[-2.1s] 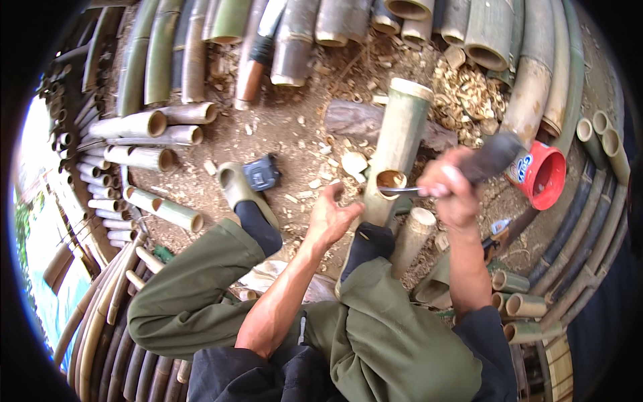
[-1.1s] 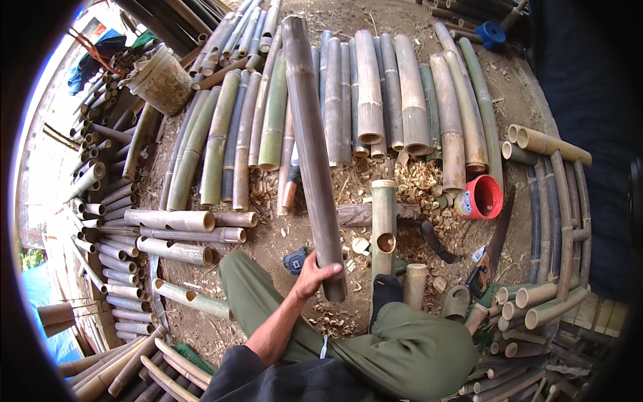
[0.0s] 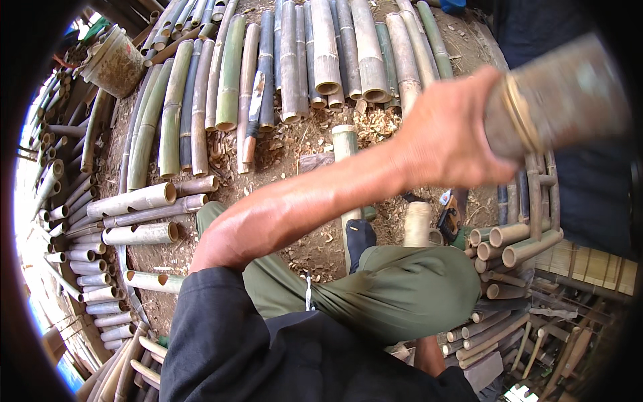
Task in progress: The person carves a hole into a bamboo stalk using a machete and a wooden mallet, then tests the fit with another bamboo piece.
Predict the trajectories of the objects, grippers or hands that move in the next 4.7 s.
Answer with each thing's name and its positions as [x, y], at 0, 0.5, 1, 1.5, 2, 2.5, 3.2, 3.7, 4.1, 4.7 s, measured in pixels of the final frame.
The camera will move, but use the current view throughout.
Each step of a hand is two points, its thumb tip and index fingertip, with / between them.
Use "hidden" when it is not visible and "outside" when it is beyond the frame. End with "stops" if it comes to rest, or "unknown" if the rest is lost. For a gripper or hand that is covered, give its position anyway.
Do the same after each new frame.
curved carving knife with dark handle: [412, 198] hidden hidden hidden [389, 170] [415, 128] [365, 140] [358, 182] [367, 133] [365, 135]
gray-brown bamboo pole: [492, 126] [514, 191] [518, 185] [484, 73] [275, 170] [282, 150] stops
short pale bamboo mallet: [417, 226] [501, 269] hidden [385, 238] stops
left hand: [508, 168]/[498, 88] [497, 226]/[515, 172] [495, 221]/[516, 162] [495, 110]/[458, 47] [273, 152]/[244, 142] [399, 222]/[392, 220] [373, 206]/[384, 213] [351, 218]/[342, 234] [372, 198]/[385, 198] [371, 197]/[382, 202]

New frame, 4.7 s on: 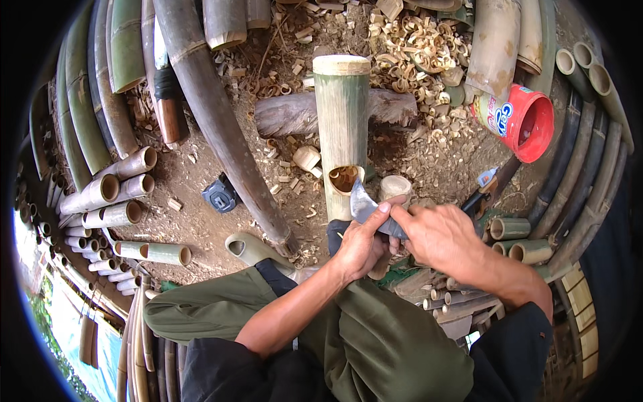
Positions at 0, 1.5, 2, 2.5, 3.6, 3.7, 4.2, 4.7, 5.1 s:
curved carving knife with dark handle: [390, 221] [372, 194] [369, 207] [306, 210] [324, 230] [330, 229] [304, 229] [317, 231] [345, 224]
left hand: [381, 202]/[399, 201] [368, 180]/[389, 185] [376, 236]/[371, 205] [291, 241]/[280, 222] [304, 256]/[302, 235] [313, 258]/[309, 238] [267, 236]/[272, 224] [275, 239]/[282, 228] [327, 262]/[322, 237]
right hand: [405, 232]/[403, 213] [395, 208]/[395, 195] [382, 205]/[393, 198] [303, 198]/[295, 213] [330, 218]/[323, 219] [333, 218]/[327, 219] [327, 215]/[306, 215] [337, 221]/[321, 215] [343, 215]/[336, 217]

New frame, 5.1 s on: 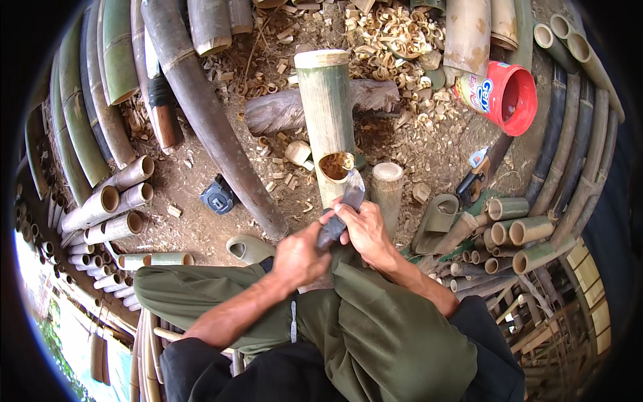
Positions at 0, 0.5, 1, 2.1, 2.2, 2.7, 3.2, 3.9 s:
curved carving knife with dark handle: [340, 213] [307, 197] [326, 143] [432, 143] [408, 153] [425, 184] stops
gray-brown bamboo pole: [204, 116] [204, 116] [204, 116] [221, 135] [204, 140] [133, 170] [130, 255] outside
left hand: [326, 253]/[320, 229] [298, 230]/[289, 212] [316, 157]/[308, 155] [233, 110]/[194, 107] [227, 114]/[201, 104] [65, 279]/[91, 42] [110, 360]/[126, 146] unknown
right hand: [337, 204]/[331, 207] [304, 197]/[300, 197] [355, 161]/[341, 159] [420, 145]/[439, 140] [415, 172]/[430, 163] [370, 222]/[383, 211] [345, 192]/[357, 179] [389, 251]/[394, 229]

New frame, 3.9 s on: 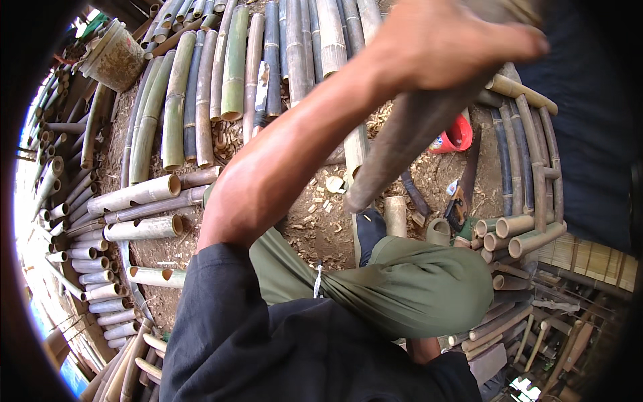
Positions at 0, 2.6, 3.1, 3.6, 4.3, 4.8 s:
curved carving knife with dark handle: [414, 193] [414, 193] [414, 193] [414, 193] [378, 207] [407, 191]
gray-brown bamboo pole: [432, 100] [496, 177] [526, 176] [434, 128] [440, 175] [434, 167]
short pale bamboo mallet: [396, 218] hidden [571, 279] [406, 243] stops
left hand: [522, 50]/[495, 12] [502, 210]/[523, 175] [498, 212]/[525, 152] [498, 200]/[508, 118] [503, 256]/[531, 139] [505, 249]/[528, 136]

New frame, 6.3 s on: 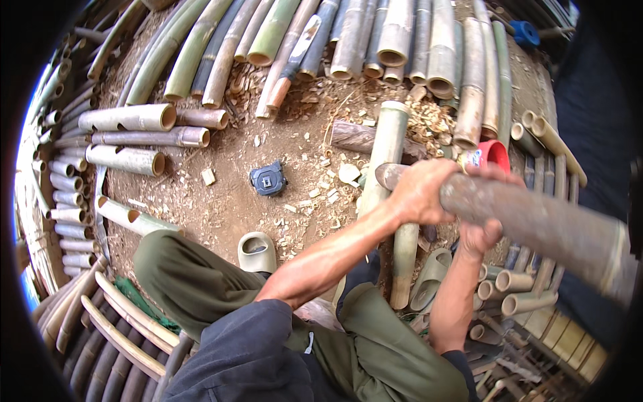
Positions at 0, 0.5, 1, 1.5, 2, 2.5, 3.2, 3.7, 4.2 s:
gray-brown bamboo pole: [482, 203] [493, 205] [477, 231] [494, 214] [506, 229] [316, 74] [329, 65] stops
green bamboo stalk with carved hole: [383, 169] [383, 169] [383, 169] [383, 169] [383, 169] [383, 169] [371, 201] [383, 155] [383, 155]
machete with wooden handle: [295, 60] [295, 60] [295, 60] [295, 60] [295, 60] [295, 60] [295, 60] [295, 60] [312, 57]
short pale bamboo mallet: [404, 263] [404, 263] [404, 263] [404, 263] [404, 263] [400, 244] [410, 217] [405, 237] [405, 241]
left hand: [449, 213]/[458, 169] [456, 211]/[464, 170] [451, 225]/[465, 190] [463, 210]/[474, 172] [502, 244]/[524, 198] [323, 124]/[300, 102] [367, 252]/[350, 226] [358, 181]/[340, 168] [308, 114]/[294, 106]
right hand: [491, 231]/[514, 166] [510, 230]/[513, 162] [498, 274]/[517, 200] [528, 259]/[536, 181] [615, 298]/[620, 230] [393, 261]/[417, 246] [395, 279]/[412, 267] [398, 283]/[414, 269] [368, 153]/[378, 136]

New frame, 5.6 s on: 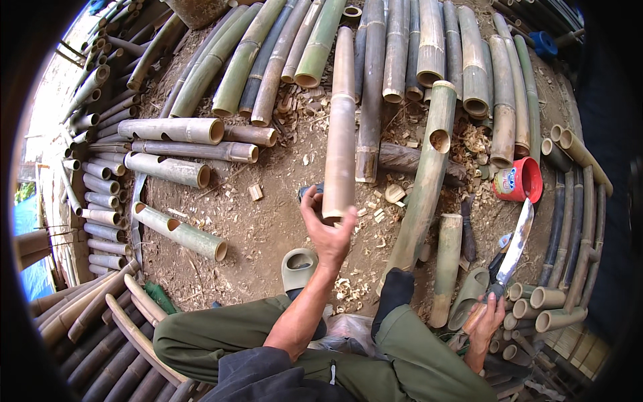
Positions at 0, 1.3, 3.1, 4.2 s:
machete with wooden handle: [508, 259] [516, 288] [495, 254] [478, 214]
pinkish-brown bamboo pole: [341, 126] [253, 304] [383, 248] [386, 87]
left hand: [344, 206]/[315, 189] [166, 397]/[128, 134] [348, 317]/[351, 200] [480, 247]/[471, 244]
right hand: [494, 294]/[490, 292] [489, 311]/[484, 310] [506, 261]/[511, 257] [476, 266]/[511, 242]

